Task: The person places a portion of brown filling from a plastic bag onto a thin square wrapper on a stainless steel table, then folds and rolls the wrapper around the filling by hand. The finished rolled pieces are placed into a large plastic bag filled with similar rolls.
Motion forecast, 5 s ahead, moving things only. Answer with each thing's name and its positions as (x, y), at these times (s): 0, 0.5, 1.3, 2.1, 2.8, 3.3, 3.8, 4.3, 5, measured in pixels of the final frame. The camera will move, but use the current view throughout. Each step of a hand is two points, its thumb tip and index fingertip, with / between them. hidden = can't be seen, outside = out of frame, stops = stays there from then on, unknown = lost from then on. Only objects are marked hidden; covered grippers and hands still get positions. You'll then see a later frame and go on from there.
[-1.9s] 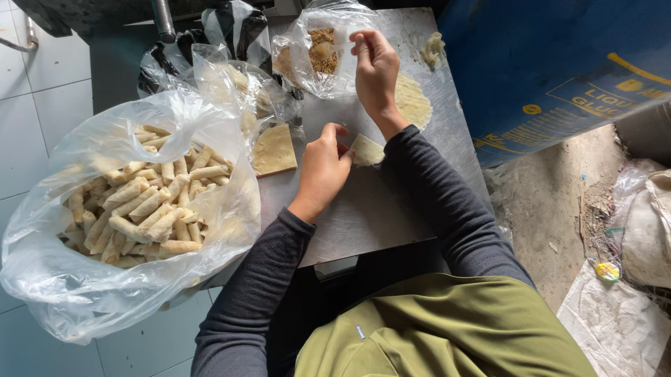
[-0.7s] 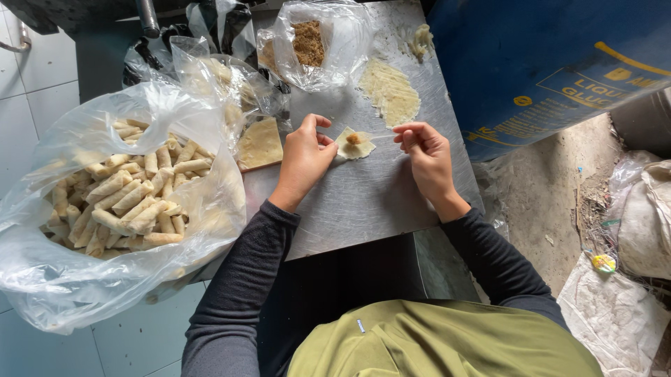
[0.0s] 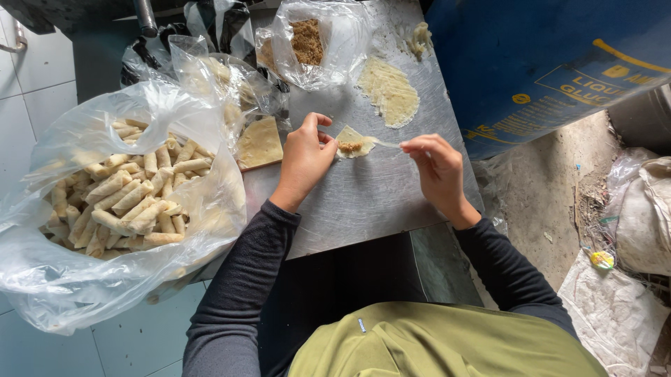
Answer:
small clear plastic spoon: (382, 143) (322, 51) stops
thin pale pastry wrapper: (353, 143) (354, 144) (348, 142) (346, 142) (347, 140) (345, 136) (348, 130) (347, 134) (343, 122)
left hand: (332, 140)/(328, 122) (337, 143)/(333, 126) (347, 144)/(337, 136) (339, 142)/(337, 140) (346, 145)/(339, 146) (346, 138)/(342, 134) (344, 131)/(339, 130) (345, 134)/(337, 136) (339, 128)/(336, 121)
right hand: (411, 149)/(404, 144) (347, 72)/(352, 51) (355, 154)/(358, 136) (350, 157)/(349, 147) (355, 147)/(359, 143) (348, 140)/(357, 133) (348, 133)/(356, 126) (352, 134)/(356, 128) (369, 130)/(342, 108)

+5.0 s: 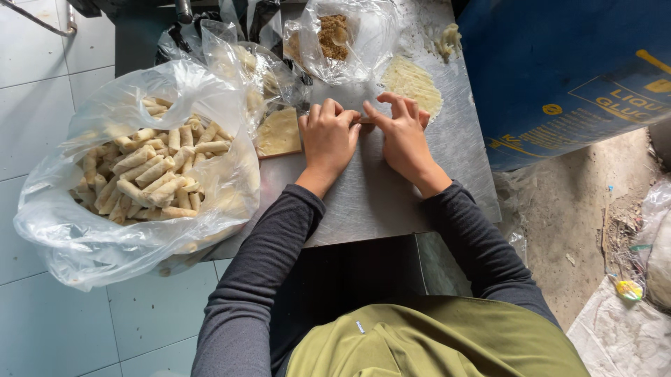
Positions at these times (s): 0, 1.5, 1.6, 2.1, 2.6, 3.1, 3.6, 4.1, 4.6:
thin pale pastry wrapper: hidden (407, 96) (410, 98) (418, 98) (424, 82) (364, 123) (372, 130) stops
left hand: (359, 126)/(357, 119) (392, 128)/(396, 115) (400, 126)/(399, 119) (410, 111)/(416, 98) (385, 105)/(387, 94) (349, 115)/(350, 117) (357, 131)/(351, 116) stops
right hand: (389, 130)/(363, 106) (424, 118)/(419, 108) (417, 129)/(416, 116) (434, 86)/(435, 86) (433, 70)/(433, 72) (370, 126)/(368, 121) (358, 62)/(364, 53) (367, 48)/(365, 44) (376, 54)/(374, 49)

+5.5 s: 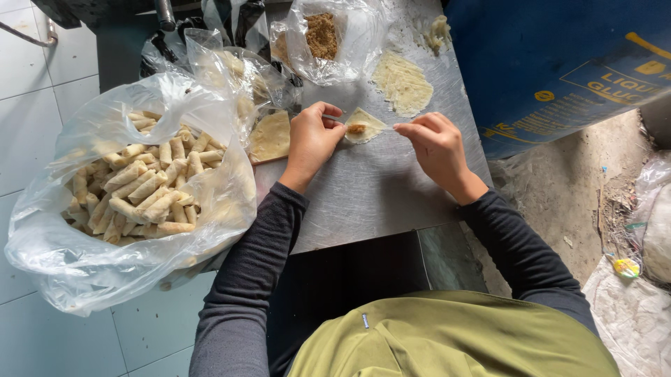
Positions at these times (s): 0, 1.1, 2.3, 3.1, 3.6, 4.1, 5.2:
small clear plastic spoon: (377, 129) (325, 46) stops
thin pale pastry wrapper: (362, 127) (366, 127) (359, 123) (360, 120) (358, 120) (358, 114) (356, 114)
left hand: (342, 125)/(339, 114) (354, 127)/(348, 115) (356, 128)/(353, 127) (355, 122)/(353, 127) (358, 123)/(352, 120) (354, 113)/(348, 113) (349, 110)/(344, 108)
right hand: (407, 131)/(398, 127) (383, 103)/(392, 94) (364, 136)/(361, 129) (366, 130)/(369, 126) (361, 125)/(369, 115) (362, 116)/(368, 110) (365, 112)/(361, 108)

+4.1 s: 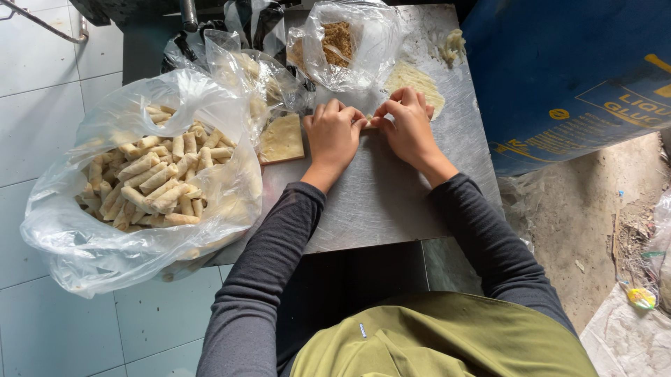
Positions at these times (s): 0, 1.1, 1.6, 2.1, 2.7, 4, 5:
thin pale pastry wrapper: (369, 123) (366, 122) (370, 108) hidden hidden hidden hidden
thin pale pastry wrapper: hidden hidden hidden hidden (412, 96) (372, 134) (379, 133)
left hand: (365, 121)/(359, 121) (360, 117)/(356, 115) (374, 111)/(368, 105) (199, 159)/(177, 155) (401, 116)/(403, 115) (355, 135)/(350, 119) (364, 128)/(356, 117)
right hand: (373, 125)/(379, 119) (376, 120)/(372, 117) (402, 103)/(382, 85) (430, 86)/(429, 71) (418, 130)/(418, 115) (397, 135)/(382, 137) (368, 75)/(367, 61)

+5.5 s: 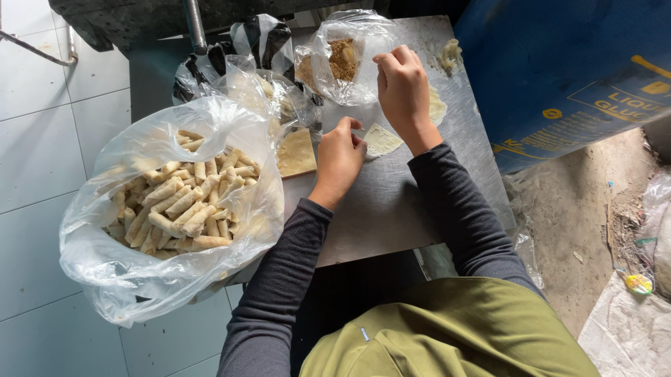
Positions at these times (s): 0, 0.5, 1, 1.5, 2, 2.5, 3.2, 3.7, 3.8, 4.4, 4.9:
small clear plastic spoon: (362, 60) (361, 66) (374, 71) (401, 138) (395, 145) (404, 143) (344, 73) stops
left hand: (364, 142)/(358, 126) (359, 142)/(356, 126) (356, 141)/(354, 126) (354, 140)/(351, 125) (355, 138)/(351, 124) (353, 136)/(353, 124) (369, 145)/(360, 133) (369, 145)/(367, 139) (370, 146)/(367, 140) (367, 151)/(366, 150) (372, 145)/(367, 138)
right hand: (381, 63)/(377, 60) (379, 70)/(376, 67) (400, 80)/(394, 74) (429, 143)/(421, 137) (425, 145)/(415, 142) (434, 145)/(427, 141) (375, 93)/(390, 83) (393, 143)/(398, 139) (392, 140)/(397, 137) (379, 150)/(378, 140) (375, 144)/(374, 141)

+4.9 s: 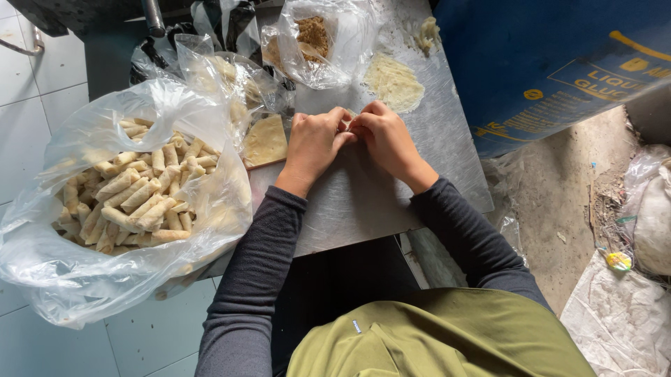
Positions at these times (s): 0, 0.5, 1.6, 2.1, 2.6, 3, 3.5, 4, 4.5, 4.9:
thin pale pastry wrapper: (349, 126) (349, 121) (348, 118) (349, 119) (348, 117) (349, 108) hidden hidden hidden hidden
thin pale pastry wrapper: hidden hidden hidden hidden hidden (389, 84) (389, 84) (389, 84) (395, 87) (401, 77)
left hand: (351, 131)/(346, 124) (345, 127)/(343, 124) (343, 118)/(338, 117) (346, 118)/(341, 118) (345, 102)/(336, 102) (356, 110)/(345, 109) (163, 154)/(136, 150) (381, 112)/(379, 101) (389, 100)/(383, 84) (384, 108)/(391, 99)
right hand: (355, 130)/(353, 126) (350, 126)/(355, 121) (349, 119)/(358, 115) (353, 118)/(357, 113) (354, 96)/(361, 93) (395, 84)/(400, 80) (399, 85)/(400, 84) (422, 101)/(400, 97) (398, 81)/(400, 80) (421, 58)/(418, 56)

